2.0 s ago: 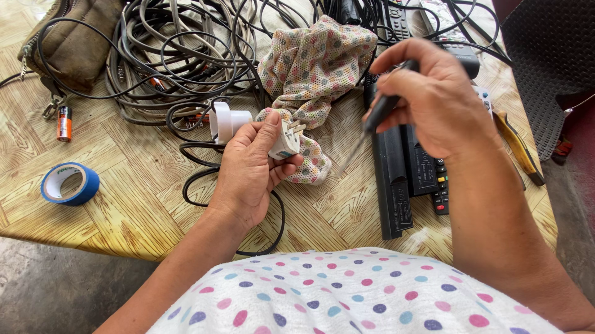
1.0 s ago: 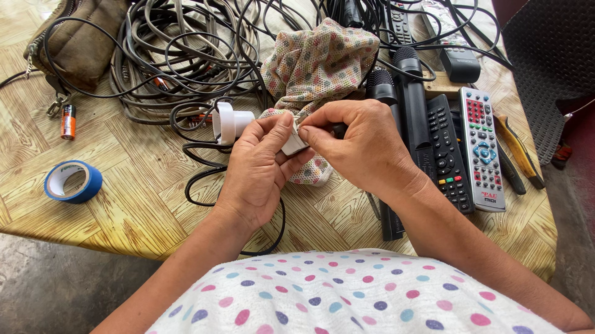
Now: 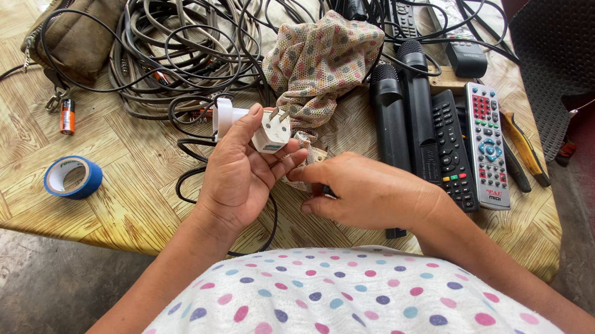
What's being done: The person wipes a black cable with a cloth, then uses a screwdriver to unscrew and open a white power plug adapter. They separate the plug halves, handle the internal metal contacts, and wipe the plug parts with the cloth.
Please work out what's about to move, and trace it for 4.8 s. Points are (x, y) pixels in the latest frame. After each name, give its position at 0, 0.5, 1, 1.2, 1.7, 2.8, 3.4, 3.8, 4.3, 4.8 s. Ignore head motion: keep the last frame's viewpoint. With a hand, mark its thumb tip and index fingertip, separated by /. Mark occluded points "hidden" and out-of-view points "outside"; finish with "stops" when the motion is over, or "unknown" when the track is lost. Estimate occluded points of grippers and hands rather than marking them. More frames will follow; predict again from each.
black-handled screwdriver: (333, 193) (374, 179) (373, 184) (373, 184) (366, 174) (374, 171) (383, 173) stops
white adapter socket body: (270, 135) (304, 121) (320, 117) (322, 115) (303, 121) (305, 120) (286, 121) (286, 122) (280, 123) (282, 127)
white adapter cover with prongs: (276, 125) (324, 120) (322, 116) (321, 115) (318, 111) (322, 116) (330, 106) (336, 106) stops
left hand: (252, 111)/(269, 119) (312, 131)/(296, 100) (342, 132)/(311, 92) (342, 133)/(312, 92) (327, 136)/(302, 94) (312, 121)/(310, 103) (259, 103)/(293, 100) (261, 107)/(290, 93) (282, 120)/(290, 102) (278, 123)/(291, 103)
right hand: (309, 204)/(300, 186) (317, 139)/(302, 108) (342, 140)/(314, 103) (344, 141)/(315, 102) (322, 138)/(313, 95) (323, 131)/(315, 103) (357, 106)/(317, 91) (365, 107)/(321, 88) (368, 104)/(325, 88) (365, 104)/(327, 86)

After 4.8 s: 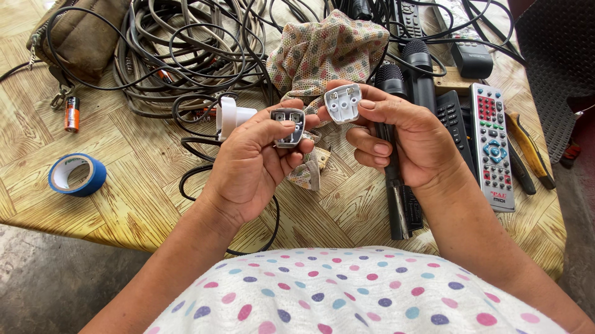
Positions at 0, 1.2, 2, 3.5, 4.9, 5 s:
black-handled screwdriver: (392, 174) (390, 172) (385, 170) (389, 168) (381, 183) (382, 183)
white adapter socket body: (286, 127) (302, 120) (296, 117) (310, 116) (335, 107) (335, 107)
left hand: (282, 123)/(296, 104) (316, 142)/(299, 78) (290, 112)/(294, 97) (301, 128)/(308, 91) (353, 123)/(331, 86) (355, 126)/(331, 87)
right hand: (371, 105)/(332, 87) (361, 109)/(337, 90) (332, 131)/(336, 87) (346, 117)/(334, 86) (361, 126)/(341, 114) (361, 124)/(338, 109)

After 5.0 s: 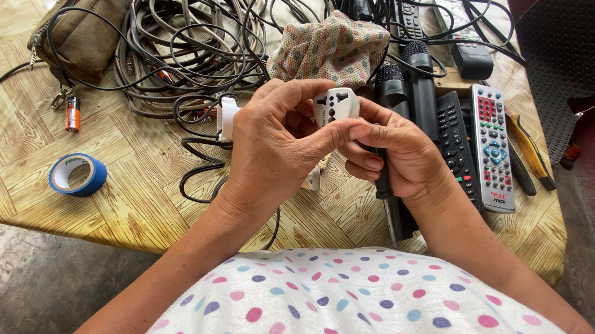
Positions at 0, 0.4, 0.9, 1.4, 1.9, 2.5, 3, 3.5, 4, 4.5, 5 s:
black-handled screwdriver: (382, 184) (391, 170) (384, 171) (383, 169) (379, 170) (379, 172) (376, 162) (365, 166) (351, 169) (345, 170) (345, 170)
white adapter socket body: (336, 108) (327, 112) (305, 116) (306, 106) (310, 110) (312, 110) (311, 113) (316, 115) (317, 118) (329, 126) (359, 113)
white adapter cover with prongs: hidden (345, 110) (328, 108) (310, 105) (293, 103) stops
left hand: (356, 127)/(332, 87) (336, 127)/(324, 97) (283, 94)/(310, 108) (285, 97)/(314, 113) (286, 102)/(312, 110) (288, 103)/(319, 118) (286, 106)/(315, 121) (291, 104)/(315, 116) (294, 106)/(314, 120) (305, 104)/(329, 127) (332, 148)/(331, 149)
right hand: (361, 125)/(338, 110) (348, 129)/(338, 85) (347, 104)/(336, 83) (350, 103)/(336, 92) (340, 106)/(327, 99) (342, 107)/(328, 102) (370, 89)/(351, 88) (352, 128)/(341, 107) (344, 142)/(343, 118) (351, 115)/(331, 100) (365, 103)/(357, 90)

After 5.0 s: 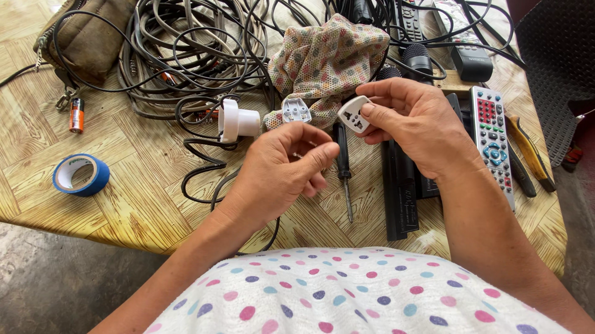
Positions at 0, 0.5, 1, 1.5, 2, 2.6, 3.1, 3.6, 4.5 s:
white adapter socket body: (358, 115) (365, 121) (358, 123) (351, 131) (339, 134) (340, 121) (321, 105) (326, 124) (330, 133)
left hand: (331, 149)/(331, 150) (308, 135)/(299, 105) (314, 143)/(308, 127) (304, 137)/(290, 92) (300, 130)/(293, 98) (303, 122)/(291, 95) (331, 130)/(321, 84) (334, 153)/(330, 104) (338, 161)/(337, 112)
right hand: (364, 105)/(356, 92) (368, 119)/(364, 98) (355, 139)/(361, 112) (359, 119)/(354, 115) (349, 116)/(338, 118) (358, 110)/(348, 99) (336, 126)/(347, 99) (358, 106)/(358, 91) (351, 116)/(352, 103)

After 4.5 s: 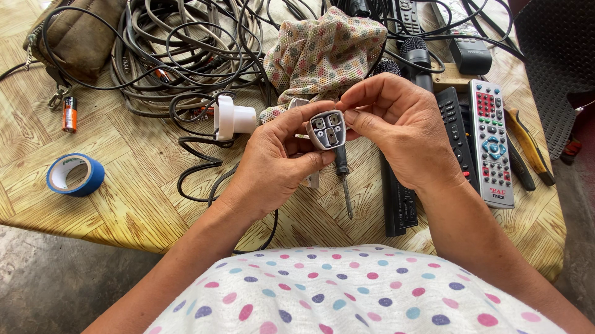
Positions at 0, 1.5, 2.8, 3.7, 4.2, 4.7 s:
white adapter socket body: (326, 130) (330, 125) (334, 127) (325, 121) (312, 147) (287, 150)
left hand: (335, 158)/(334, 109) (336, 156)/(338, 140) (311, 123)/(316, 102) (313, 133)/(311, 88) (307, 155)/(307, 125) (286, 151)/(292, 130)
right hand: (347, 113)/(348, 99) (351, 113)/(337, 113) (355, 103)/(330, 111) (353, 116)/(333, 106) (331, 151)/(326, 129) (324, 102)/(314, 89)

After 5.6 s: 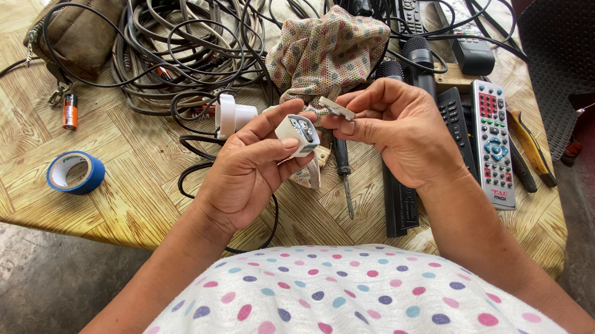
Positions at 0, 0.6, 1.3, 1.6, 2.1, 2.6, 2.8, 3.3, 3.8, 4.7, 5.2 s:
white adapter socket body: (297, 135) (302, 127) (307, 128) (305, 124) (301, 121) (301, 119) (303, 120) (300, 123) (303, 133) (303, 130) (298, 115)
white adapter cover with prongs: (337, 109) (340, 100) (348, 97) (347, 96) (342, 100) (332, 104) (333, 106) (336, 110) (340, 104) (349, 100) (347, 99)
left hand: (289, 141)/(298, 104) (296, 133)/(299, 95) (303, 138)/(305, 94) (299, 134)/(302, 90) (299, 131)/(296, 92) (301, 136)/(295, 90) (303, 140)/(297, 93) (303, 138)/(299, 86) (296, 140)/(308, 112) (299, 165)/(309, 86) (289, 134)/(302, 82)
right hand: (349, 122)/(353, 106) (357, 110)/(358, 103) (370, 104)/(365, 97) (373, 100)/(352, 89) (370, 98)/(350, 97) (356, 109)/(361, 104) (361, 109)/(360, 106) (365, 108)/(346, 96) (370, 102)/(356, 90) (377, 100)/(367, 89) (376, 99)/(367, 86)

